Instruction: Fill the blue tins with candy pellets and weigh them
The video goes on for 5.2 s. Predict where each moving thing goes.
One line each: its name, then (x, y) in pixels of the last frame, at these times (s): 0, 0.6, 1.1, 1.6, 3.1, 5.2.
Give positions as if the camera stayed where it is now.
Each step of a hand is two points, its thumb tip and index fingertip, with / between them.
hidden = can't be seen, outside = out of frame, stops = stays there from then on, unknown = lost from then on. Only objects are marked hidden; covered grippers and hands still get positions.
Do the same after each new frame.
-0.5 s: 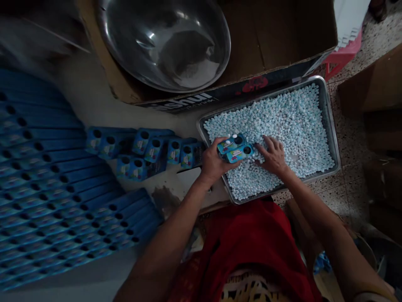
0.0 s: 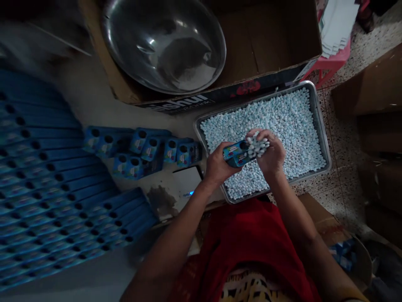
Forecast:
pair of blue tins: (237, 154) (230, 150) (232, 163) (238, 165) (250, 157) (52, 70)
left hand: (240, 163)/(232, 144) (240, 160)/(227, 142) (235, 171)/(227, 153) (240, 174)/(235, 155) (245, 163)/(244, 147) (79, 80)/(65, 68)
right hand: (267, 134)/(258, 142) (263, 149)/(260, 144) (248, 152)/(251, 148) (258, 145)/(252, 159) (257, 163)/(254, 145) (236, 146)/(234, 139)

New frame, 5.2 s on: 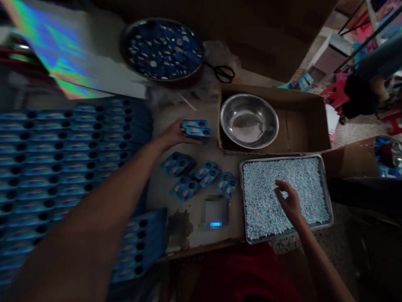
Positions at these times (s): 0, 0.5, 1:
pair of blue tins: (196, 129) (199, 140) hidden
left hand: (209, 138)/(196, 126) (194, 153)/(196, 128) (244, 132)/(245, 128)
right hand: (278, 191)/(276, 185) (279, 193)/(279, 190) (302, 132)/(306, 128)

